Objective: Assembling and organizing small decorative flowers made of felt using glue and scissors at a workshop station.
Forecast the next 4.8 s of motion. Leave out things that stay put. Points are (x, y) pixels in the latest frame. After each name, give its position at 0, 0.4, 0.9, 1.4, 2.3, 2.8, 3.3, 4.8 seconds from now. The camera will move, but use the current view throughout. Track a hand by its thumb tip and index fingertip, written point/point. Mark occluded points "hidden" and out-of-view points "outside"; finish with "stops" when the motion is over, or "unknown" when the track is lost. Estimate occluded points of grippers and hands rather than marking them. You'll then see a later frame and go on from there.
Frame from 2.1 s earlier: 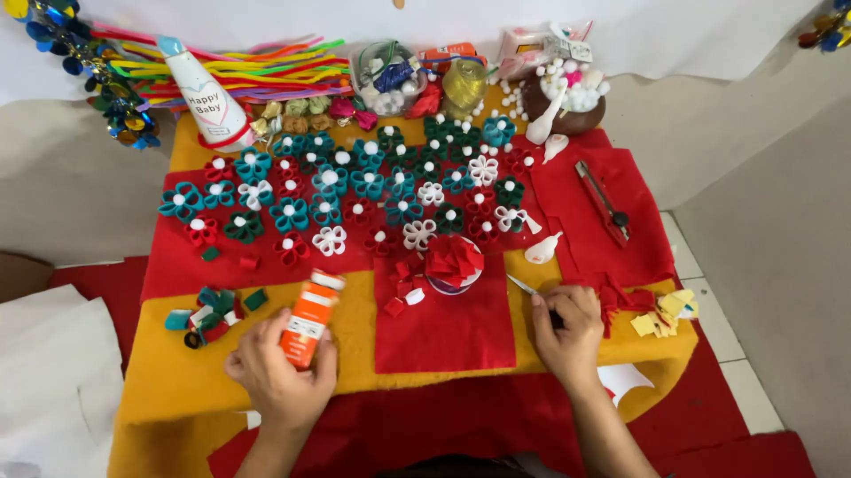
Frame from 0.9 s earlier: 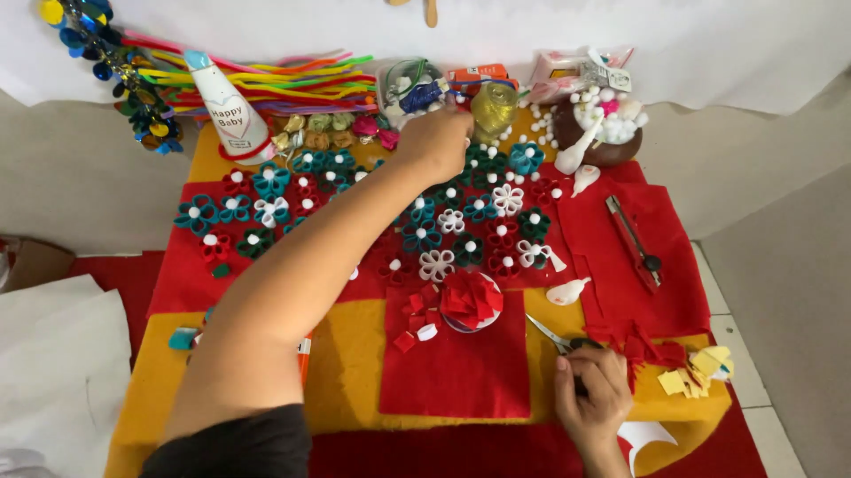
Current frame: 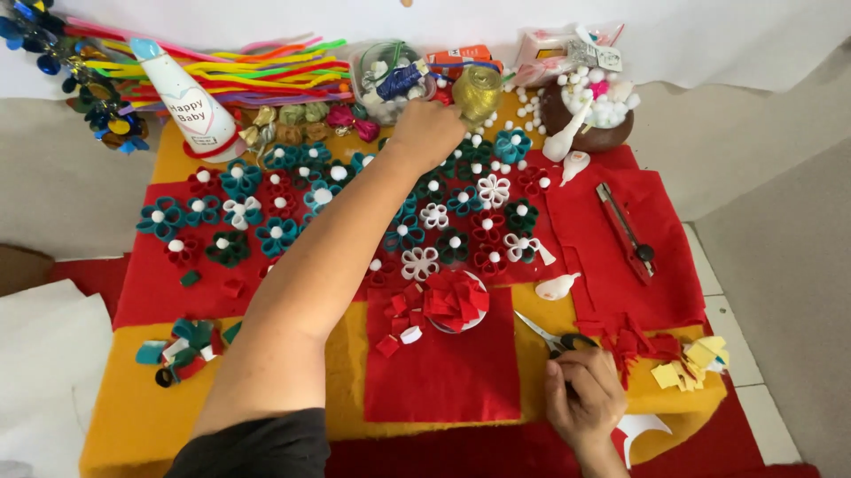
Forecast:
dark green felt flower: hidden hidden hidden hidden (422, 359) (445, 384) (432, 392) (427, 389)
small white pom-pom: hidden hidden hidden hidden (405, 357) (420, 373) (432, 387) (426, 381)
left hand: (437, 132)/(445, 139) (436, 117)/(457, 111) (435, 133)/(450, 128) (424, 118)/(437, 108) (402, 372)/(391, 364) (437, 403)/(425, 377) (429, 432)/(414, 373) (437, 408)/(412, 384)
right hand: (553, 361)/(555, 381) (551, 364)/(553, 380) (550, 364)/(553, 382) (550, 363)/(554, 380) (538, 350)/(545, 375) (538, 353)/(544, 376) (473, 421)/(480, 409) (423, 394)/(425, 373)

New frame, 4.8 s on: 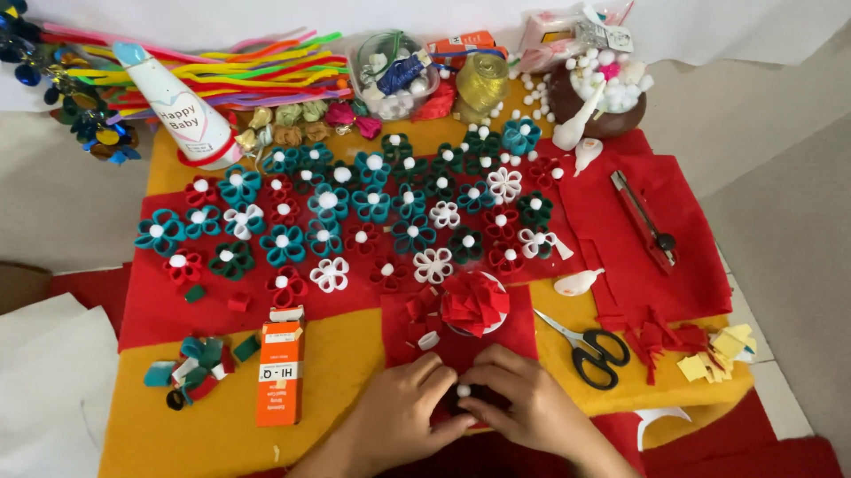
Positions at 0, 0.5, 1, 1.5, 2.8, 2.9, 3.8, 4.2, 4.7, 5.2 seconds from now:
small white pom-pom: (463, 390) (465, 395) (469, 391) (468, 394) (477, 391) (479, 390) (573, 339) (573, 347) (536, 387) (493, 434)
left hand: (475, 416)/(447, 392) (465, 411)/(447, 393) (472, 417)/(452, 394) (455, 403)/(447, 394) (458, 397)/(449, 390) (459, 395)/(446, 390) (468, 395)/(456, 386) (451, 391)/(445, 393) (440, 419)/(427, 415) (489, 448)/(485, 443)
right hand: (461, 404)/(461, 381) (462, 405)/(459, 391) (468, 397)/(464, 391) (467, 398)/(462, 390) (478, 394)/(472, 389) (480, 393)/(474, 389) (578, 340)/(578, 333) (575, 346)/(576, 346) (539, 362)/(521, 372) (504, 424)/(503, 430)

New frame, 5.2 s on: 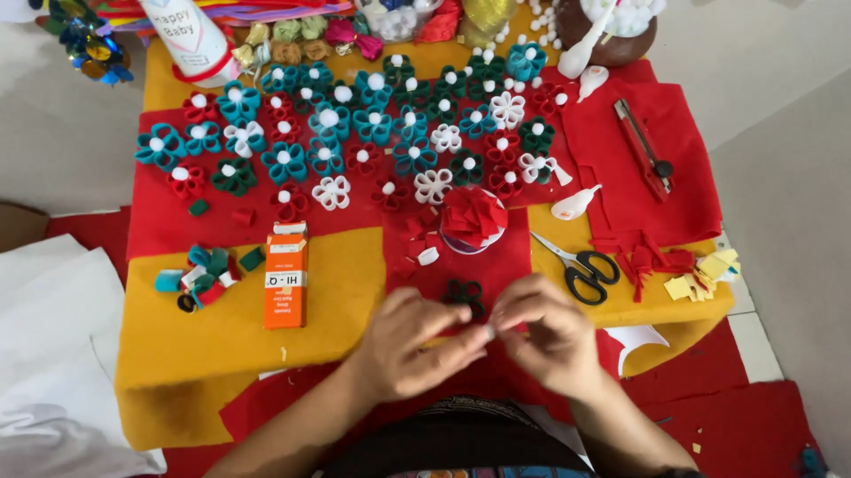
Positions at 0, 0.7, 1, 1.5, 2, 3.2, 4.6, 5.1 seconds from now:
small white pom-pom: (489, 332) (429, 302) (422, 292) (419, 278) (412, 267) hidden (353, 273) (352, 271)
left hand: (485, 347)/(482, 333) (429, 311)/(426, 312) (419, 295)/(419, 295) (408, 286)/(415, 283) (405, 283)/(416, 272) (306, 298)/(331, 296) (342, 256)/(369, 275) (343, 253)/(367, 274)
right hand: (499, 325)/(498, 327) (564, 304)/(569, 300) (627, 289)/(644, 287) (606, 278)/(627, 274) (601, 274)/(610, 269) (782, 284)/(762, 258) unknown

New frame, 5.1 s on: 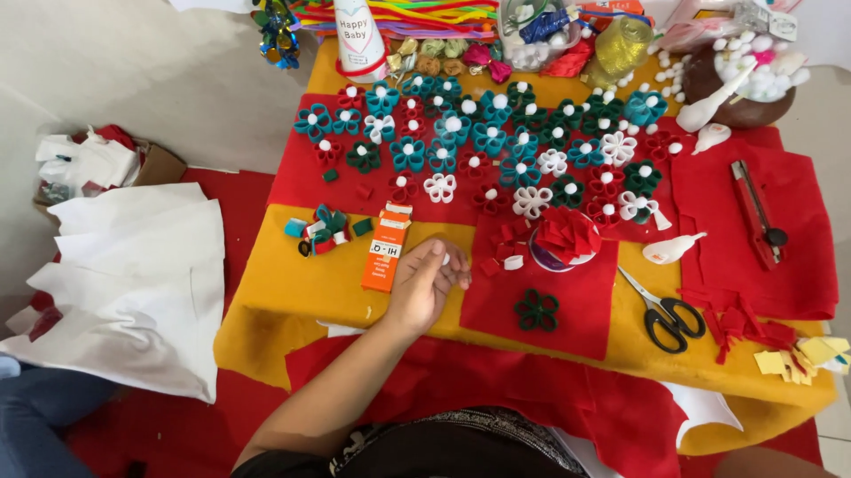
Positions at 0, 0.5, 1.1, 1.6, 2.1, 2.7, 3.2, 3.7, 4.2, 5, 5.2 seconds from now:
small white pom-pom: (445, 259) (462, 263) hidden hidden hidden hidden hidden (576, 302) (576, 302) (523, 286) (510, 282)
white glue bottle: (672, 248) (672, 248) (672, 248) (672, 248) (672, 248) (672, 248) (672, 248) (672, 248) (666, 252) (721, 304) (725, 309)
left hand: (436, 244)/(451, 268) (467, 266)/(472, 264) (496, 269)/(503, 248) (420, 248)/(444, 239) (524, 351)/(515, 281) (509, 329)/(524, 288) (509, 332)/(527, 282) (497, 309)/(483, 309) (493, 298)/(491, 298) (559, 313)/(559, 324) (564, 314)/(570, 322)

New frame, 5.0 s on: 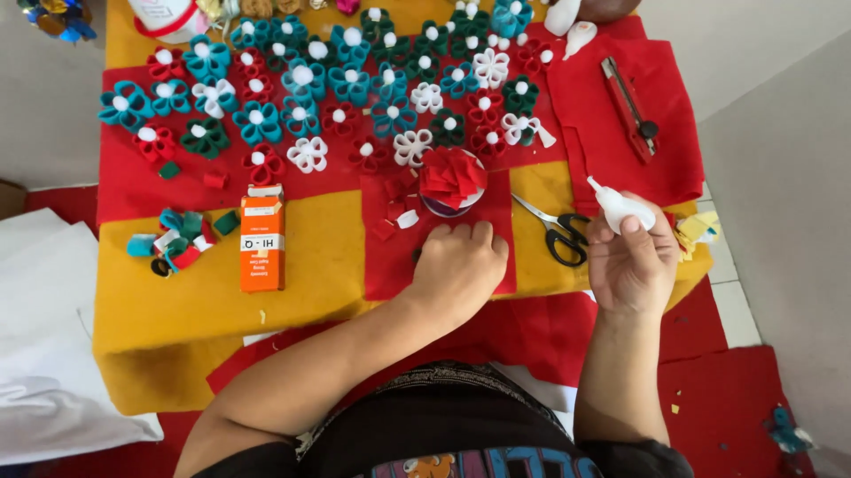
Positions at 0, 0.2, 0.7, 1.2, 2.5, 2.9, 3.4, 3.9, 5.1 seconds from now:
small white pom-pom: (426, 241) (412, 240) (378, 239) (396, 241) (400, 247) (398, 241) (397, 246) stops
white glue bottle: (624, 208) (627, 212) (535, 231) (499, 229) (482, 245) (480, 239) stops
left hand: (479, 254)/(481, 265) (483, 255)/(489, 262) (379, 248)/(396, 247) (421, 273)/(416, 247) (426, 276)/(418, 248) stops
right hand: (625, 221)/(626, 194) (629, 224)/(630, 208) (547, 233)/(541, 216) (510, 223)/(499, 214) (482, 239)/(477, 235) stops

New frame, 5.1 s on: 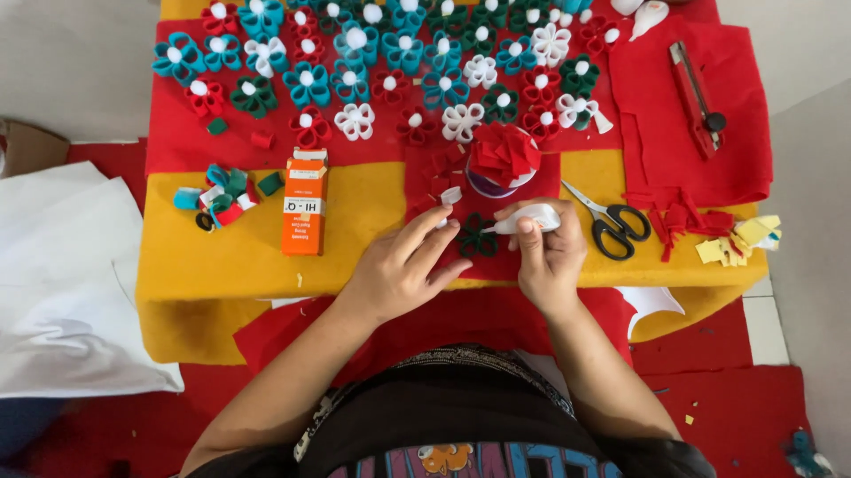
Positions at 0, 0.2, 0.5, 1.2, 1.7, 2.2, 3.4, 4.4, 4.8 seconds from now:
left hand: (468, 261)/(458, 226) (465, 257)/(460, 225) (467, 257)/(460, 224) (465, 254)/(460, 225) (467, 256)/(460, 225) (468, 260)/(460, 225) (466, 257)/(459, 226) (441, 238)/(441, 223) (468, 248)/(473, 235)
right hand: (525, 217)/(520, 215) (526, 216)/(520, 215) (525, 219)/(519, 216) (525, 220)/(516, 217) (522, 222)/(515, 219) (530, 218)/(520, 214) (530, 215)/(523, 212) (542, 203)/(535, 192) (548, 217)/(549, 199)

